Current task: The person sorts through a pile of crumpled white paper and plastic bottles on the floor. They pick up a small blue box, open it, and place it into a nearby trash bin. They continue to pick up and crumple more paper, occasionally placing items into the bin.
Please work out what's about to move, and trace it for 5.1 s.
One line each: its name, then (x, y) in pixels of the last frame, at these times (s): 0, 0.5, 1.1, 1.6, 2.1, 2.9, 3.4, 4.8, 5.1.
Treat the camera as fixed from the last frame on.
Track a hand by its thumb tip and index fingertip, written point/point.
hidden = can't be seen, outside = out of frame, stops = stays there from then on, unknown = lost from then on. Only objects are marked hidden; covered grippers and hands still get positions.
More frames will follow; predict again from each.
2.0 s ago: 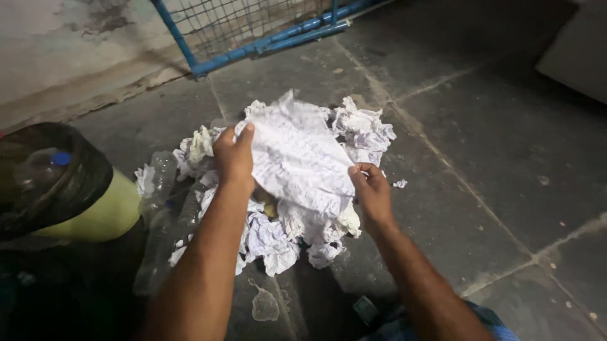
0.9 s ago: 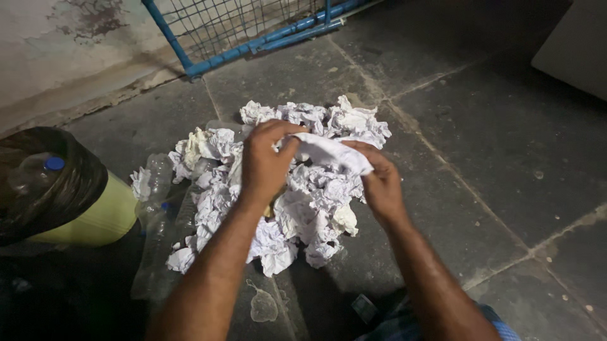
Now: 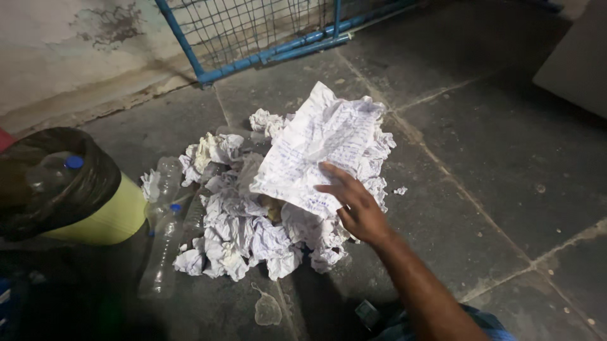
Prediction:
handwritten white paper sheet: (318, 150) (312, 158) (295, 161) (313, 179) (333, 180) (328, 168) (324, 158) (329, 180) (324, 190)
left hand: (223, 309)/(225, 303) (214, 319)/(217, 314) (277, 114)/(273, 113) (321, 139)/(320, 129) (313, 112)/(298, 132) (311, 109)/(290, 126) (268, 109)/(278, 123) (310, 182)/(310, 172) (297, 149)/(297, 143)
right hand: (344, 204)/(316, 188) (345, 219)/(319, 187) (339, 220)/(305, 208) (350, 160)/(354, 139) (384, 145)/(368, 146) (376, 149)/(366, 148) (379, 148)/(367, 139) (371, 155)/(360, 152) (356, 166)/(353, 160)

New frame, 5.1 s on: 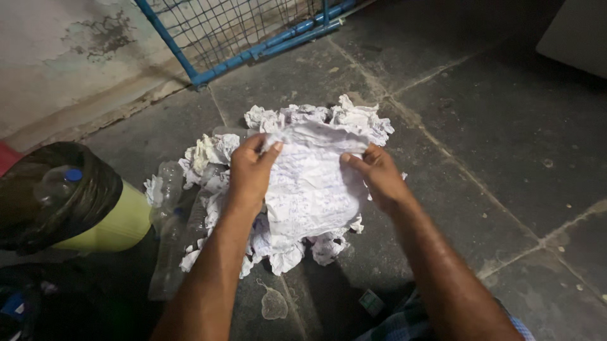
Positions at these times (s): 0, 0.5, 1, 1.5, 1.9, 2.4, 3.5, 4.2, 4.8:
handwritten white paper sheet: (313, 182) (319, 163) (309, 179) (311, 185) (333, 143) (283, 175) (300, 195) (297, 215) (295, 231)
left hand: (281, 143)/(281, 137) (280, 126)/(276, 156) (287, 139)/(284, 125) (284, 123)/(274, 144) (275, 176)/(260, 160) (260, 190)/(274, 172) (309, 202)/(292, 188) (318, 213)/(341, 203) (279, 206)/(284, 192)
right hand: (344, 155)/(341, 148) (371, 131)/(354, 136) (350, 145)/(347, 153) (362, 136)/(357, 155) (405, 122)/(405, 115) (308, 201)/(295, 200) (318, 193)/(303, 167) (335, 175)/(337, 201) (277, 245)/(268, 203)

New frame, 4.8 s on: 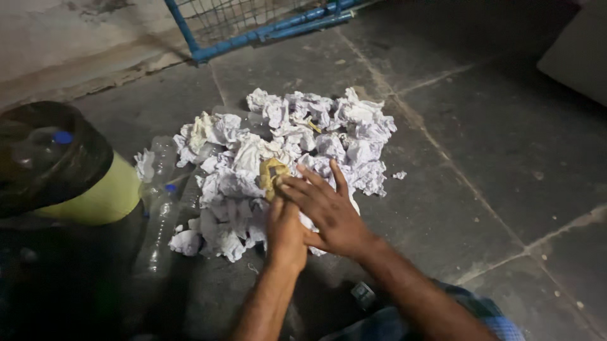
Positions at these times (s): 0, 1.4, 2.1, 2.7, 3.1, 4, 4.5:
small round tin with green label: (363, 295) (363, 295) (363, 295) (363, 295) (349, 267) (308, 190) (302, 190)
left hand: (289, 193)/(293, 179) (75, 290)/(21, 258) outside (312, 247)/(297, 206) (335, 246)/(322, 209) (298, 206)/(292, 181) (301, 208)/(294, 180)
right hand: (289, 230)/(285, 187) (49, 215)/(83, 228) outside (339, 229)/(340, 199) (368, 282)/(369, 272) (310, 212)/(315, 179) (308, 211)/(312, 176)

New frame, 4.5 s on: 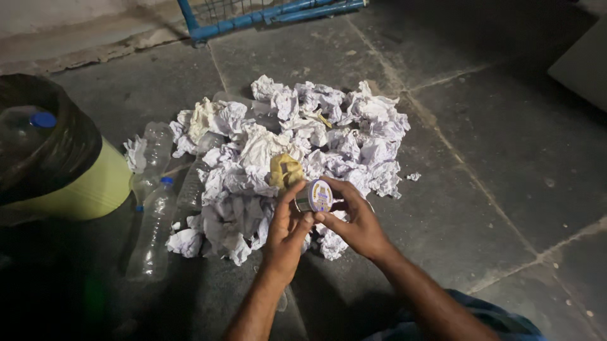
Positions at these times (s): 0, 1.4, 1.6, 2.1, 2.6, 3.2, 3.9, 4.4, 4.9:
small round tin with green label: (314, 197) (312, 202) (313, 201) (308, 207) (311, 206) (311, 209) (318, 205) (320, 215) (325, 227)
left hand: (311, 215)/(303, 184) (292, 215)/(296, 185) (300, 215)/(298, 187) (308, 218)/(295, 190) (311, 219)/(300, 195) (310, 215)/(305, 197) (314, 220)/(304, 189) (320, 219)/(311, 191) (323, 234)/(312, 193)
right hand: (317, 218)/(322, 180) (338, 195)/(321, 182) (322, 213)/(320, 179) (311, 227)/(313, 187) (321, 219)/(318, 198) (311, 229)/(316, 195) (320, 227)/(320, 186) (334, 225)/(329, 194) (332, 224)/(328, 205)

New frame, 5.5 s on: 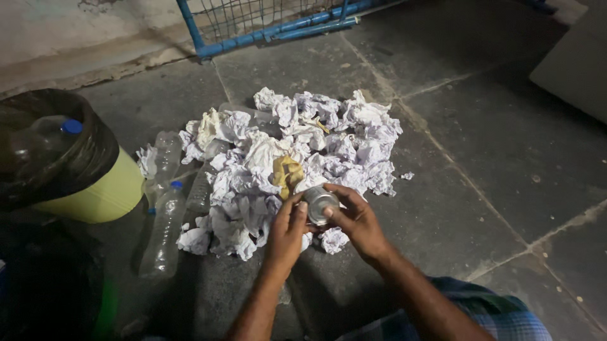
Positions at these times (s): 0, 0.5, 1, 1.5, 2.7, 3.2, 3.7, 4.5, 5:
left hand: (302, 205)/(307, 193) (323, 215)/(306, 192) (313, 212)/(307, 183) (299, 211)/(303, 184) (303, 201)/(301, 185) (320, 219)/(306, 207) (318, 221)/(301, 185) (311, 213)/(300, 194) (309, 217)/(311, 197)
right hand: (327, 211)/(325, 187) (328, 207)/(317, 194) (332, 204)/(326, 186) (321, 219)/(320, 200) (320, 220)/(322, 189) (326, 208)/(320, 188) (323, 211)/(323, 185) (330, 206)/(322, 192) (321, 217)/(324, 185)

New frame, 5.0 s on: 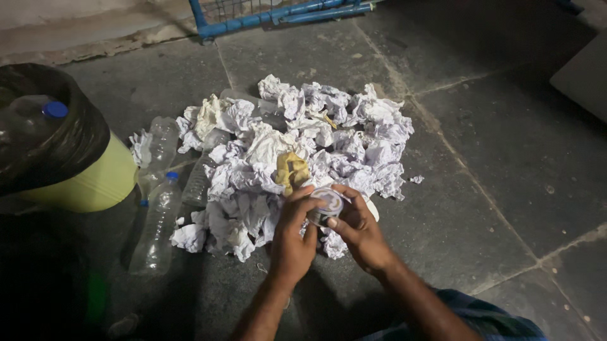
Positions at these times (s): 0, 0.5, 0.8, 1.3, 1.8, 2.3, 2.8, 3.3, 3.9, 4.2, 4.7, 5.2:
small round tin with green label: (324, 206) (323, 204) (326, 201) (310, 197) outside hidden hidden hidden hidden hidden hidden hidden
bunch of crumpled white and yellow paper: (273, 169) (273, 169) (273, 169) (273, 169) (273, 169) (273, 169) (273, 169) (273, 169) (273, 169) (256, 186) (272, 178) (270, 162)
left hand: (317, 221)/(321, 200) (318, 212)/(311, 191) (324, 212)/(315, 189) (330, 236)/(284, 183) (4, 283)/outside outside outside (236, 216)/(204, 196) (255, 238)/(210, 212) (255, 232)/(214, 210) (240, 231)/(234, 202) (267, 207)/(254, 183)
right hand: (330, 222)/(334, 186) (330, 222)/(331, 184) (333, 223)/(338, 183) (315, 220)/(321, 175) outside (2, 288)/outside (38, 288)/(16, 235) (345, 218)/(348, 180) (278, 188)/(270, 137) (271, 187)/(270, 161) (295, 166)/(295, 139) (279, 176)/(284, 161)

